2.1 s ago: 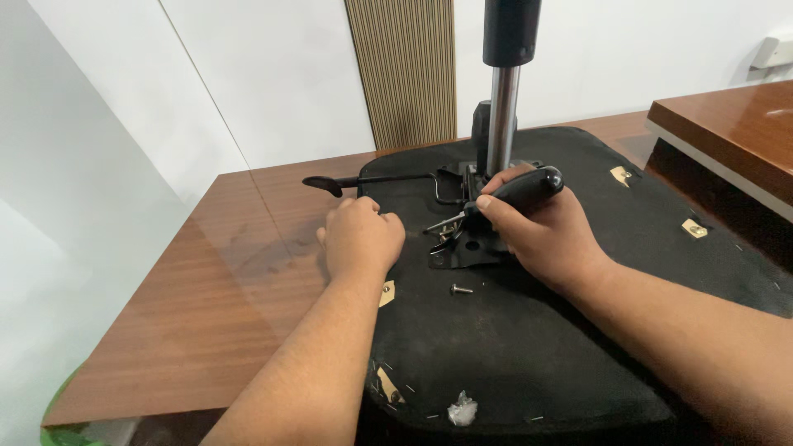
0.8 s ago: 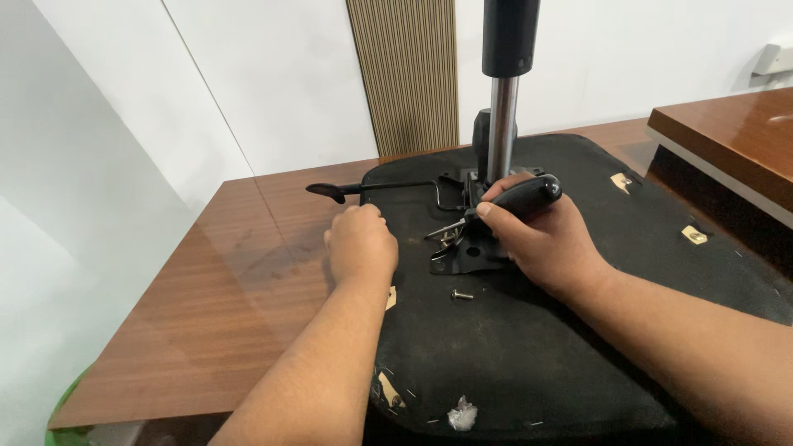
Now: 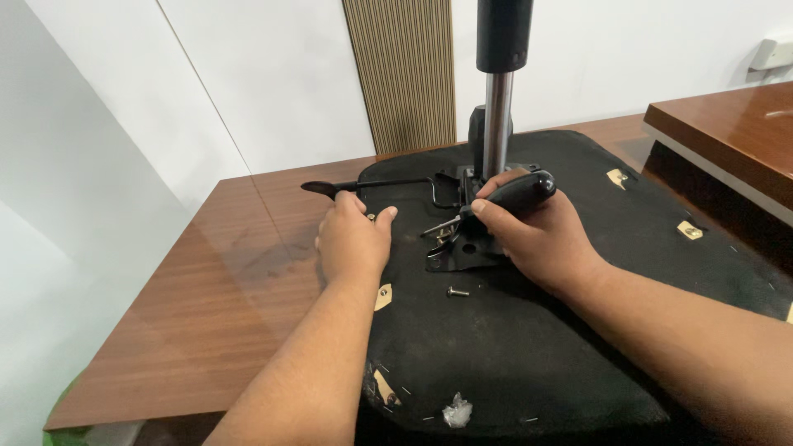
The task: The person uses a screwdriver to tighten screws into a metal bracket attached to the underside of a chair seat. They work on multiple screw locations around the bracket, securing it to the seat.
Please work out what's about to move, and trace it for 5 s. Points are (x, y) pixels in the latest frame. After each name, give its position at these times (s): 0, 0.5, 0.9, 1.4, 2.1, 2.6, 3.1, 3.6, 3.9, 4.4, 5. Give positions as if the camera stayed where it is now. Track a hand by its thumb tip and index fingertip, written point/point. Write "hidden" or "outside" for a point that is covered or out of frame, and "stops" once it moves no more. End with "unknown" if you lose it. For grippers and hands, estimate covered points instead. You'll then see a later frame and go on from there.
left hand: (386, 214)/(364, 214) (390, 217)/(365, 221) (382, 216)/(372, 230) (384, 214)/(368, 229) (388, 215)/(376, 224) (380, 214)/(368, 224) (382, 214)/(372, 229) (379, 215)/(368, 228) (385, 211)/(372, 214) (377, 216)/(374, 218) (380, 215)/(369, 227)

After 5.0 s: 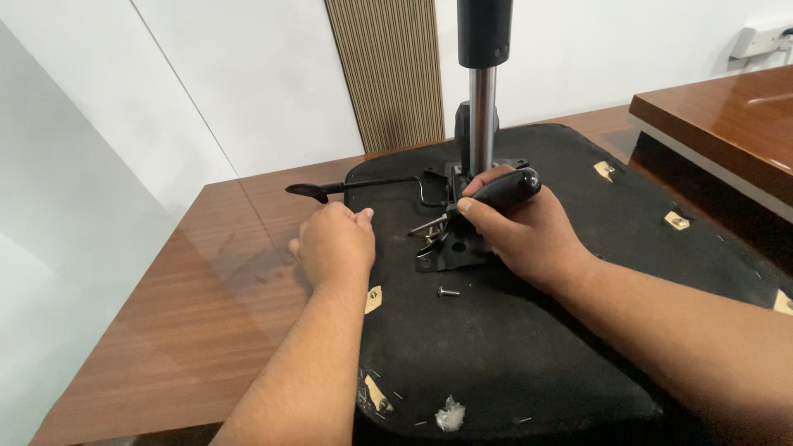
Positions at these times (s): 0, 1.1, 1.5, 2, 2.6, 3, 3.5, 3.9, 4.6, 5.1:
black-handled screwdriver: (487, 197) (487, 198) (485, 199) (493, 193) (608, 136) (682, 148) (663, 158) (644, 156) (584, 194) (577, 201)
black metal chair bracket with gas cylinder and lever: (478, 168) (478, 168) (478, 168) (478, 168) (478, 168) (478, 168) (478, 168) (478, 168) (478, 168) (489, 189)
silver screw: hidden (363, 227) (356, 227) (357, 240) (470, 214) (573, 206) (567, 214) (562, 220) stops
left hand: (368, 215)/(357, 228) (375, 217)/(352, 211) (364, 227)/(353, 228) (361, 247)/(351, 234) (473, 224)/(470, 218) (565, 212)/(563, 196) (569, 220)/(571, 225) (457, 200)/(443, 220) (442, 243)/(427, 227) (454, 256)/(440, 240)
right hand: (463, 211)/(466, 204) (465, 212)/(467, 203) (462, 212)/(467, 207) (470, 203)/(474, 202) (578, 135)/(581, 148) (655, 136)/(666, 139) (640, 152)/(648, 155) (616, 161)/(624, 149) (556, 218)/(560, 197) (551, 242)/(553, 201)

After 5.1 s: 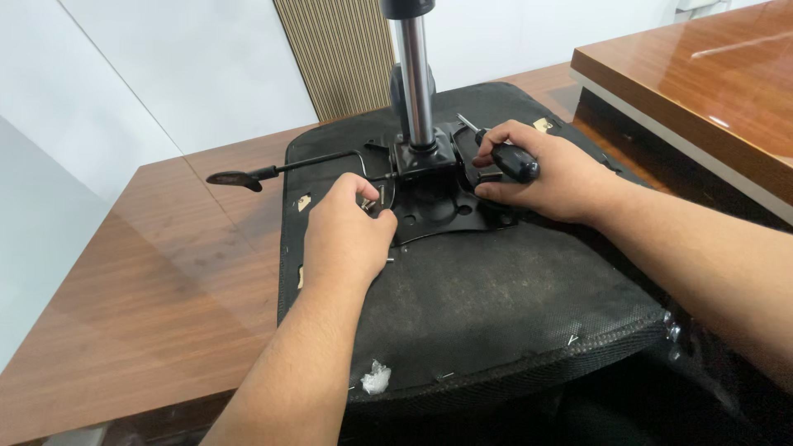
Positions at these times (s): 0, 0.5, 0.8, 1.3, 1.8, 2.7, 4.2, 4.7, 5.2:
black-handled screwdriver: (504, 154) (501, 162) (505, 161) (503, 171) (504, 173) (584, 94) (759, 83) (744, 72) (711, 95)
left hand: (387, 217)/(372, 202) (405, 226)/(383, 218) (402, 223)/(385, 213) (400, 222)/(403, 213) (401, 221)/(404, 211) (336, 229)/(336, 216) (570, 172)/(572, 164) (586, 169)/(585, 176) (582, 165)/(582, 176)
right hand: (480, 197)/(483, 156) (484, 203)/(481, 162) (486, 200)/(486, 159) (484, 199)/(483, 174) (489, 199)/(485, 173) (560, 88)/(571, 65) (770, 50)/(764, 64) (740, 38)/(743, 70) (738, 40)/(739, 65)

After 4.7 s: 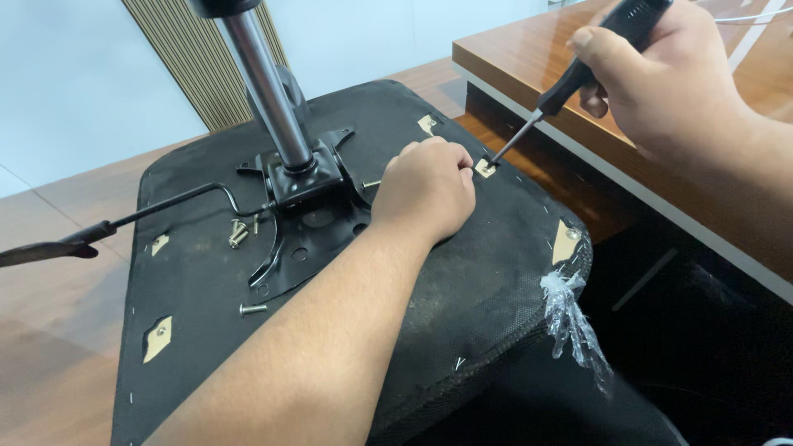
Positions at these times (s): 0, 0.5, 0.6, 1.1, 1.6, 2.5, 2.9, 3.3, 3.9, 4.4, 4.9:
black-handled screwdriver: (582, 69) (560, 92) (562, 90) (552, 88) (510, 78) (504, 85) (518, 75) (524, 77) (527, 79) (529, 73) (524, 70)
left hand: (466, 170)/(468, 175) (462, 166)/(465, 176) (463, 166)/(466, 177) (461, 166)/(464, 178) (460, 162)/(466, 168) (461, 157)/(465, 154) stops
right hand: (575, 36)/(582, 67) (574, 37)/(579, 61) (594, 43)/(595, 78) (558, 39)/(567, 75) (529, 33)/(559, 59) (501, 32)/(525, 47) (519, 27)/(535, 33) (548, 38)/(553, 49) (535, 38)/(547, 47) (551, 25)/(574, 41) (536, 14)/(550, 36)

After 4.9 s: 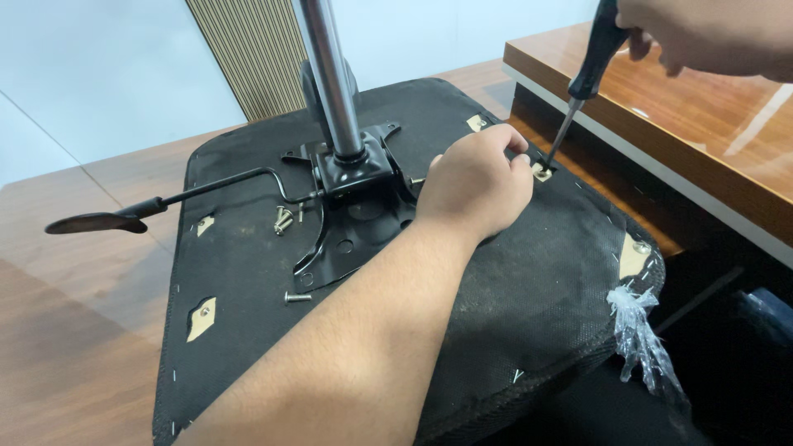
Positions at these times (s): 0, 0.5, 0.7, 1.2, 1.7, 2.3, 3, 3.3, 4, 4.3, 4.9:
black-handled screwdriver: (591, 72) (593, 72) (596, 73) (598, 73) (596, 72) (599, 75) (603, 62) stops
left hand: (520, 156)/(520, 152) (521, 159)/(519, 154) (523, 158)/(518, 154) (523, 161)/(519, 153) (524, 161)/(519, 156) (525, 163)/(519, 155) (526, 162)/(523, 154) (527, 163)/(526, 161) (528, 166)/(525, 168) stops
right hand: (613, 12)/(623, 37) (617, 10)/(628, 28) (617, 23)/(627, 30) (606, 37)/(620, 29) (618, 17)/(638, 31) (607, 10)/(624, 25) outside outside (629, 1)/outside (634, 9)/(637, 0) outside

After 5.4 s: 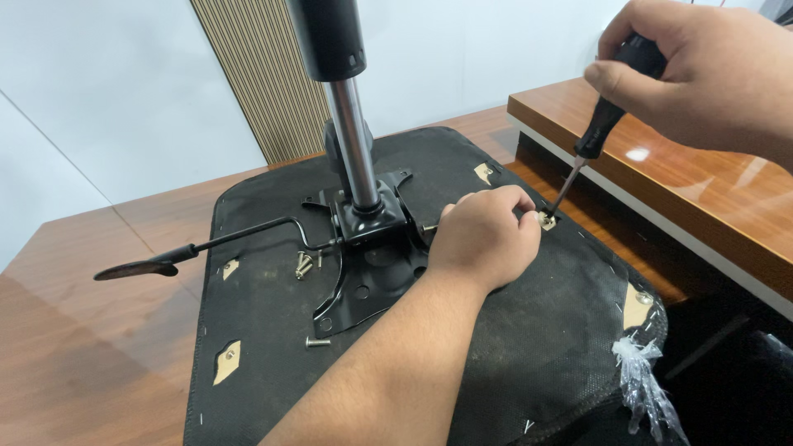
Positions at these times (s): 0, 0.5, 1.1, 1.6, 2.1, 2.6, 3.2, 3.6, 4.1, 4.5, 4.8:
right hand: (611, 75)/(629, 67) (633, 74)/(629, 66) (611, 73)/(634, 73) (607, 64)/(623, 67) (616, 65)/(633, 83) (632, 66)/(635, 75) (606, 67)/(625, 73) (614, 67)/(630, 74) (625, 65)/(631, 71) (612, 62)/(630, 53) (609, 71)/(632, 62)

